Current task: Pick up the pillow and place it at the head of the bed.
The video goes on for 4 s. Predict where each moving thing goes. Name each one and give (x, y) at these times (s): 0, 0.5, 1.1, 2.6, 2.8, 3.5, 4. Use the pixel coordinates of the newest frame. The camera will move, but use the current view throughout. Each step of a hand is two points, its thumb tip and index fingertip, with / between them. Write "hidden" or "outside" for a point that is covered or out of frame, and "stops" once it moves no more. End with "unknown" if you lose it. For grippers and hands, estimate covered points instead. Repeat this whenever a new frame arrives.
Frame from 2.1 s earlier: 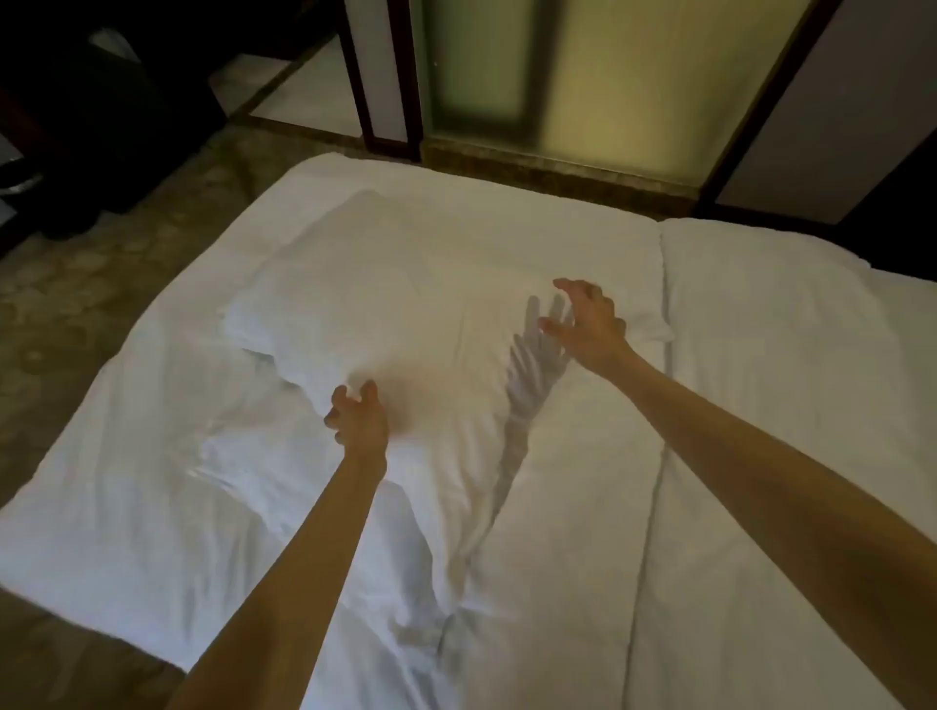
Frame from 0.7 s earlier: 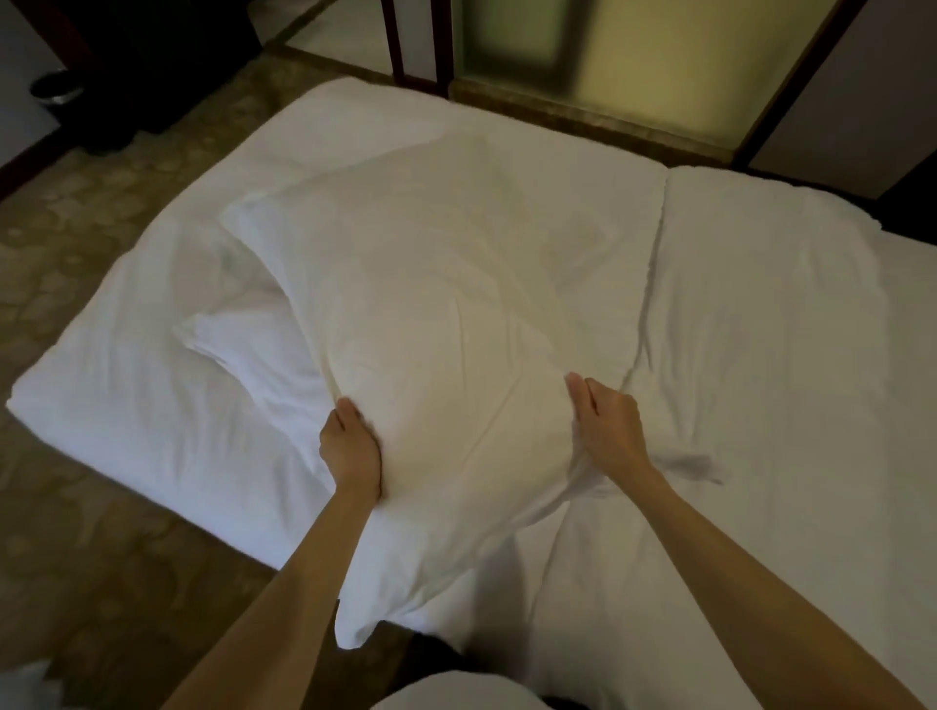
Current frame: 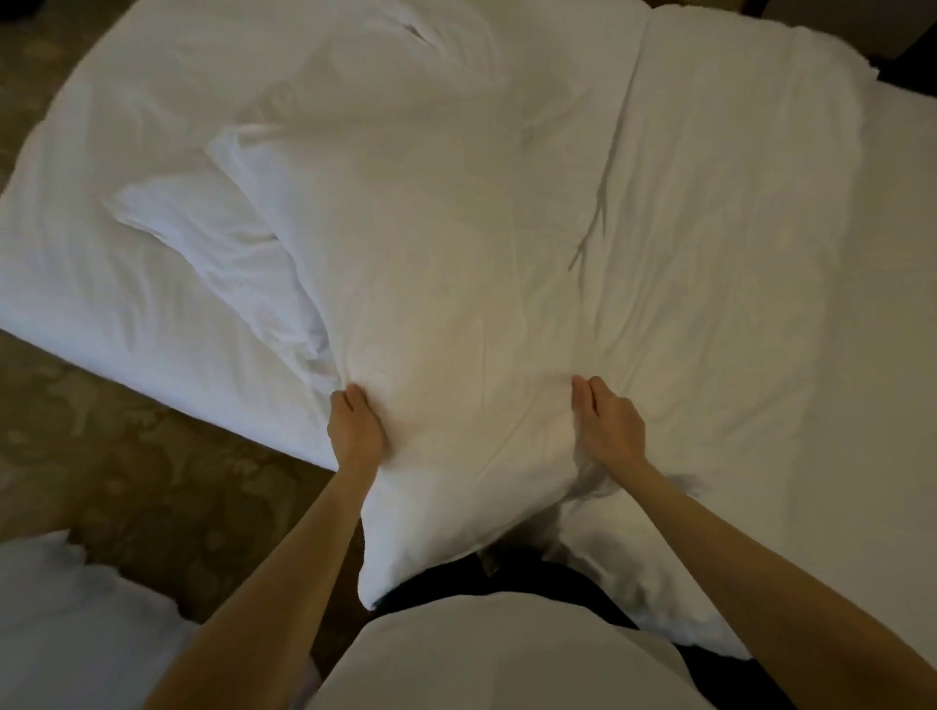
plump white pillow: (436, 329) (423, 286) (441, 286) outside outside outside outside
left hand: (345, 386)/(362, 400) (326, 251)/(321, 276) (325, 245)/(357, 276) outside outside outside outside
right hand: (579, 378)/(581, 409) (519, 224)/(546, 247) (561, 226)/(555, 261) outside outside outside outside

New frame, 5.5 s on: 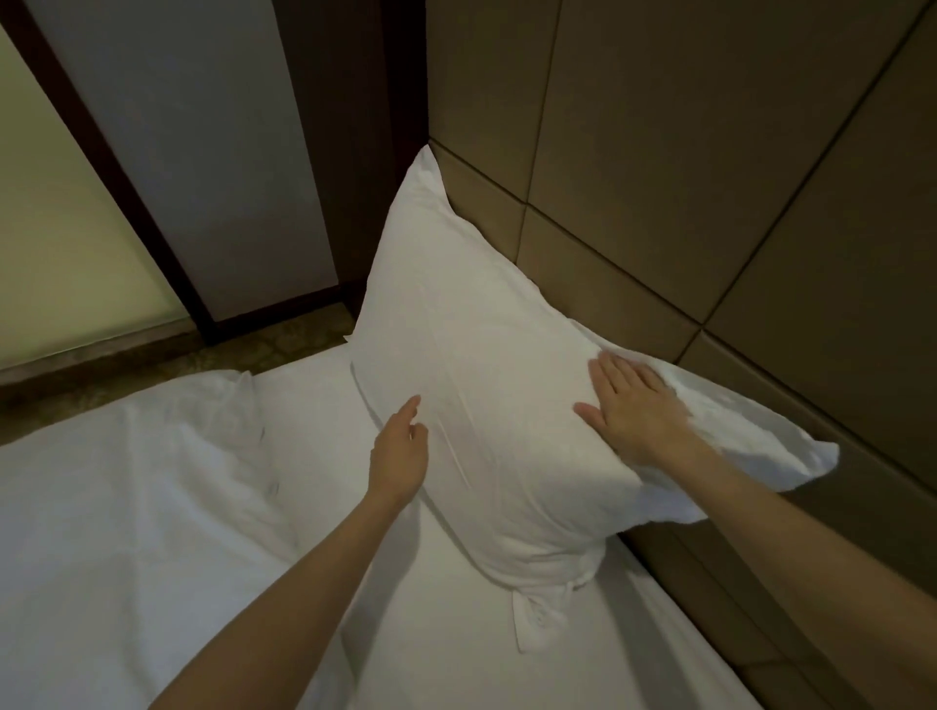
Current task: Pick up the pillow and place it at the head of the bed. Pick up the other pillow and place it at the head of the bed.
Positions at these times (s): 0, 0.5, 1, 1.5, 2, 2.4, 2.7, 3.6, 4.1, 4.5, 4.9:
plump white pillow: (512, 403) (516, 405) (489, 325) stops
left hand: (415, 422)/(416, 395) (401, 461)/(420, 447) outside unknown
right hand: (581, 402)/(594, 362) (679, 487)/(672, 442) outside unknown

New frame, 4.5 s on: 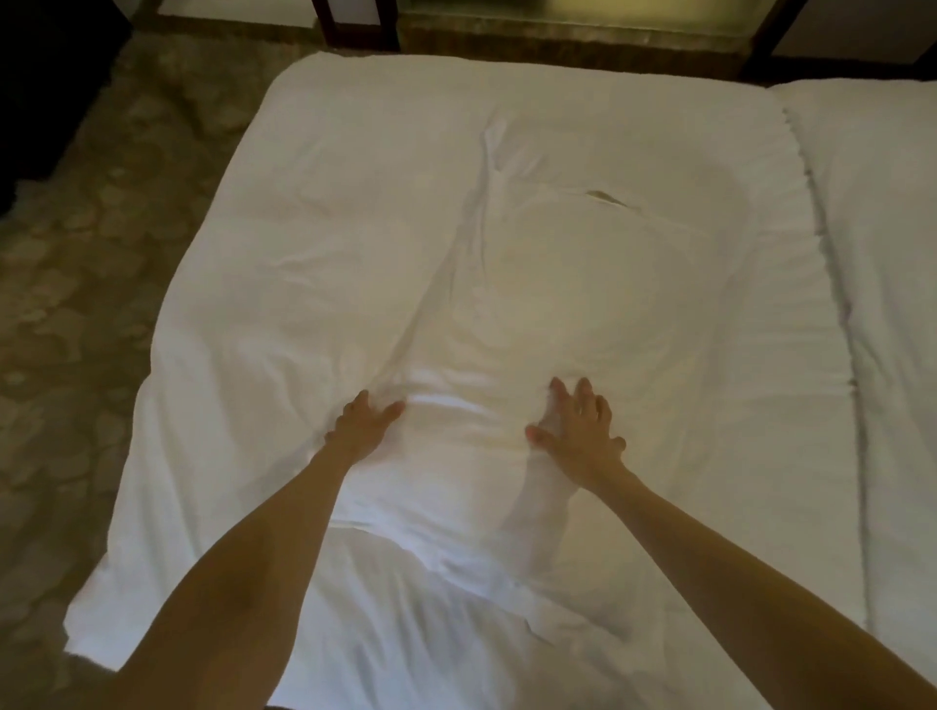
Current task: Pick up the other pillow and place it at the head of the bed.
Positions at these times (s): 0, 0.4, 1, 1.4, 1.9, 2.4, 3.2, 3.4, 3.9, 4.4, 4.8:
flat white pillow: (542, 366) (544, 370) (597, 422) (878, 440) outside outside (911, 484) outside outside outside outside
left hand: (400, 401)/(365, 395) (426, 399)/(403, 384) (578, 429)/(583, 360) outside outside (874, 519)/(838, 489) (830, 395)/(744, 392) (886, 405)/(800, 397) outside outside outside
right hand: (528, 426)/(555, 380) (538, 423)/(565, 378) (753, 412)/(741, 396) outside outside outside outside outside outside outside unknown

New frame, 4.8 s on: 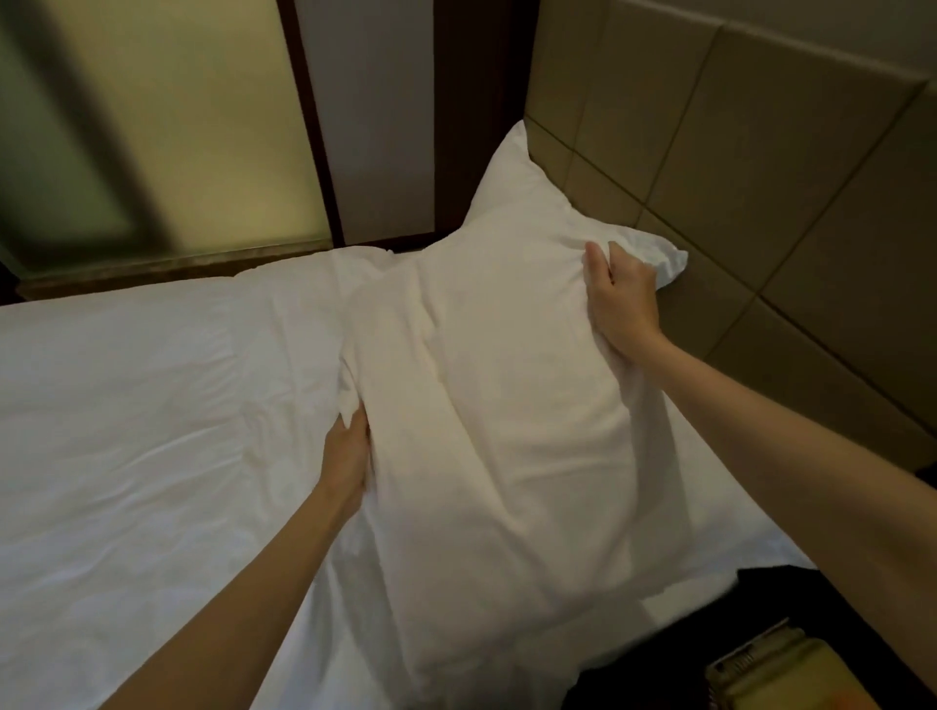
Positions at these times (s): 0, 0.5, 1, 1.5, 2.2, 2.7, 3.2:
flat white pillow: (520, 425) (650, 433) (711, 452) (707, 449) (725, 446) (739, 454) (741, 460)
left hand: (366, 396)/(371, 392) (494, 389)/(480, 382) (583, 393)/(585, 397) (571, 396)/(577, 395) (573, 401)/(585, 400) (584, 408)/(595, 407) (611, 411)/(622, 412)
right hand: (596, 244)/(602, 286) (674, 251)/(689, 279) (721, 379)/(735, 389) (705, 401)/(721, 388) (729, 400)/(709, 370) (755, 424)/(755, 387) (787, 452)/(793, 424)

